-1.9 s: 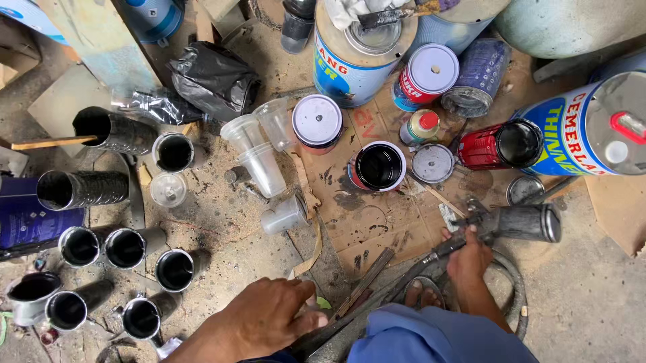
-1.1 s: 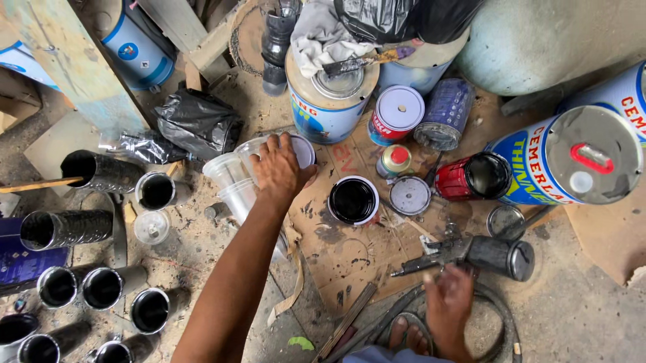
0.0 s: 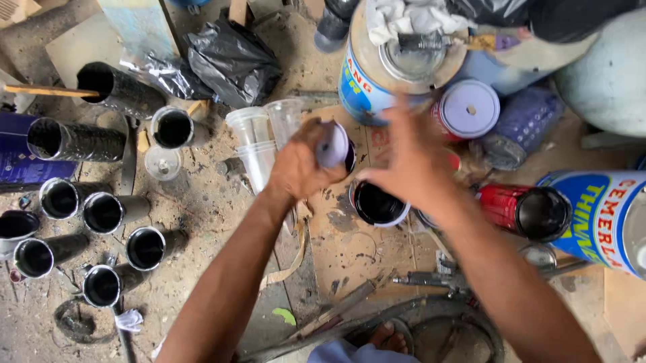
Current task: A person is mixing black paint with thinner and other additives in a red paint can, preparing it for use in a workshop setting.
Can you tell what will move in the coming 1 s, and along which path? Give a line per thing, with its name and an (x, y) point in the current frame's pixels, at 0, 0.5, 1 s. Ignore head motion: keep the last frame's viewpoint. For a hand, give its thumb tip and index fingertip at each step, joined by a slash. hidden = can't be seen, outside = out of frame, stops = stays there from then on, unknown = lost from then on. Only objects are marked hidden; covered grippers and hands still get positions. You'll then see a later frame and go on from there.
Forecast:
white lid with black-coated underside: (331, 145) (326, 269) (332, 269)
red can of black paint: (339, 159) (317, 167) (313, 160)
left hand: (336, 166)/(331, 126) (308, 256)/(330, 245) (316, 265)/(323, 250)
right hand: (364, 171)/(394, 105) (328, 195)/(327, 134) (331, 189)/(329, 127)

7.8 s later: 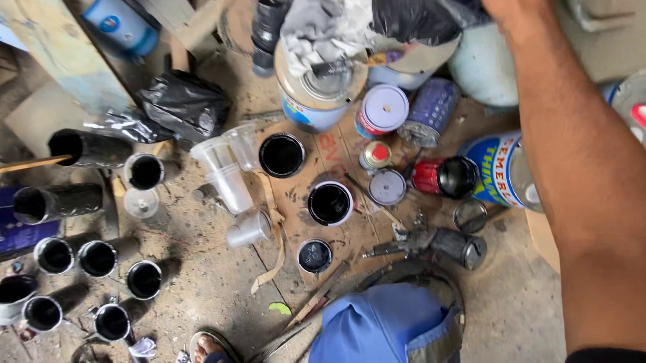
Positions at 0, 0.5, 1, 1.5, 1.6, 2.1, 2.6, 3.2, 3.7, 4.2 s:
green-labelled can with gold rim: hidden hidden (477, 184) (372, 235) (374, 235) (380, 238) stops
white lid with silver underside: hidden hidden (439, 202) (374, 239) (376, 239) (383, 241) stops
small green tin with red cap: hidden hidden hidden hidden hidden hidden (374, 94) (287, 252) (299, 228) (302, 228)
black plastic bag with handles: hidden hidden (379, 72) (379, 72) (379, 72) (368, 31) (392, 67) (426, 152) stops
dark-handled screwdriver: hidden hidden hidden hidden hidden hidden hidden (415, 175) (417, 169) (467, 176)
paint-smudged grey lid: (388, 187) (388, 187) (388, 187) (388, 187) (388, 187) (388, 187) (388, 187) (388, 187) (388, 187) (434, 189)

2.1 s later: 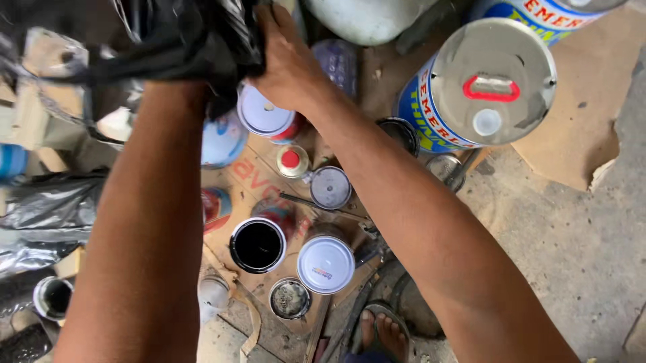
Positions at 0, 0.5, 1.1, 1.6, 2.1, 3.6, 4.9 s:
small green tin with red cap: hidden (156, 127) (231, 322) (237, 286) stops
black plastic bag with handles: (177, 42) (229, 68) (325, 129) stops
dark-handled screwdriver: hidden hidden (348, 164) (345, 157) (361, 157) (390, 295) (398, 296)
paint-smudged grey lid: (329, 188) (329, 188) (329, 188) (329, 188) (348, 182) (342, 182) (342, 182)
left hand: (254, 26)/(242, 14) (177, 146)/(109, 150) (251, 334)/(223, 310) (266, 291)/(223, 265) (355, 290)/(325, 251) (360, 282)/(332, 233) (353, 280)/(333, 235)
right hand: (245, 75)/(250, 15) (291, 44)/(294, 52) (342, 166)/(352, 162) (340, 161)/(341, 153) (349, 160)/(377, 159) (402, 338)/(396, 294) (399, 318)/(388, 284)

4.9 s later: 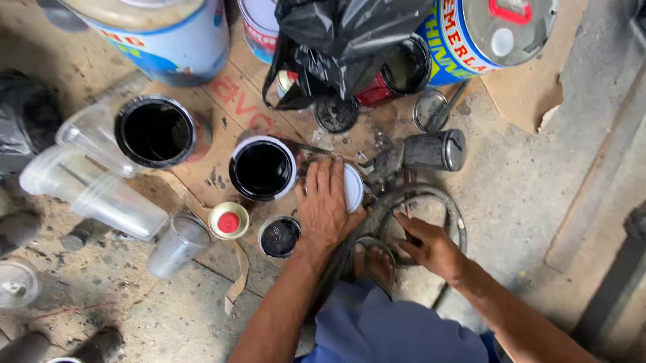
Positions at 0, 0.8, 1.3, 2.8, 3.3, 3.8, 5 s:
dark-handled screwdriver: (396, 220) (380, 211) (373, 213) (370, 210) (373, 218) (374, 208) (390, 234)
left hand: (355, 207)/(339, 158) (355, 207)/(342, 159) (351, 211)/(343, 160) (350, 216)/(339, 157) (358, 214)/(327, 153) (353, 217)/(330, 159) (359, 227)/(351, 162)
right hand: (394, 241)/(389, 209) (385, 232)/(386, 214) (375, 238)/(377, 219) (372, 236)/(376, 217) (367, 252)/(376, 223) (371, 235)/(380, 207) (386, 268)/(398, 259)

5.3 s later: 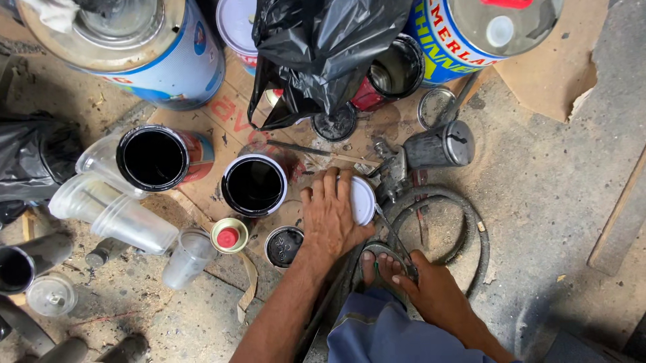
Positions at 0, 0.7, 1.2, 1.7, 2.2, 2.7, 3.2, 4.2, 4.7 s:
black plastic bag with handles: (323, 52) (323, 52) (323, 52) (323, 52) (323, 52) (323, 52) (323, 52) outside (340, 40)
dark-handled screwdriver: (398, 242) (391, 232) (391, 220) (390, 204) (391, 223) (386, 215) (387, 214) (373, 222) (381, 218)
left hand: (369, 230)/(348, 172) (373, 223)/(348, 173) (373, 225)/(354, 173) (366, 228)/(356, 170) (374, 228)/(334, 173) (353, 237)/(349, 183) (354, 226)/(340, 161) outside (399, 144)/(379, 91)
right hand: (394, 278)/(408, 270) (388, 263)/(398, 251) (392, 251)/(401, 228) (393, 235)/(399, 212) (392, 262)/(403, 242) (385, 252)/(392, 227) (385, 254)/(393, 226) (368, 250)/(375, 236) (377, 258)/(387, 232)

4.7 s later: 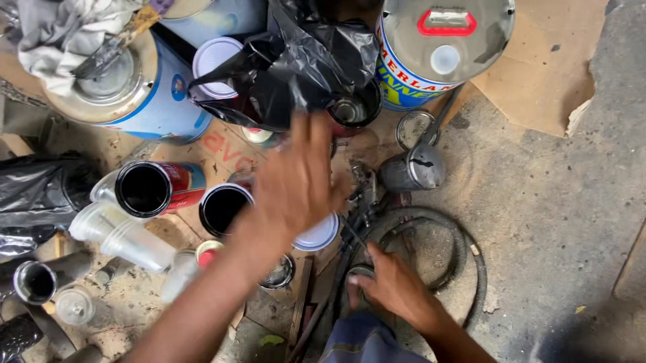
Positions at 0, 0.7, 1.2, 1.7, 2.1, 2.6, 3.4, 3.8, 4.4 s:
green-labelled can with gold rim: (315, 224) (312, 216) (309, 216) (307, 224) (307, 224) (311, 220) (281, 218) (238, 220) (214, 220)
white lid with silver underside: (314, 227) (312, 218) (311, 219) (273, 229) (243, 288) (216, 328) outside outside outside
dark-handled screwdriver: (360, 240) (367, 232) (361, 230) (364, 233) (329, 290) (321, 287) stops
left hand: (346, 171)/(320, 124) (339, 238)/(318, 193) (334, 237)/(321, 195) (278, 236)/(281, 195) (187, 260)/(226, 233) (174, 303)/(208, 285) (149, 356)/(184, 323) (157, 350)/(184, 325) (162, 354)/(180, 332)
right hand: (352, 280)/(366, 255) (366, 258)/(372, 233) (361, 257)/(370, 230) (362, 266)/(368, 237) (339, 301)/(338, 292) (310, 250)/(347, 209) (280, 242)/(309, 186) (263, 247)/(249, 182) (242, 238)/(204, 185)

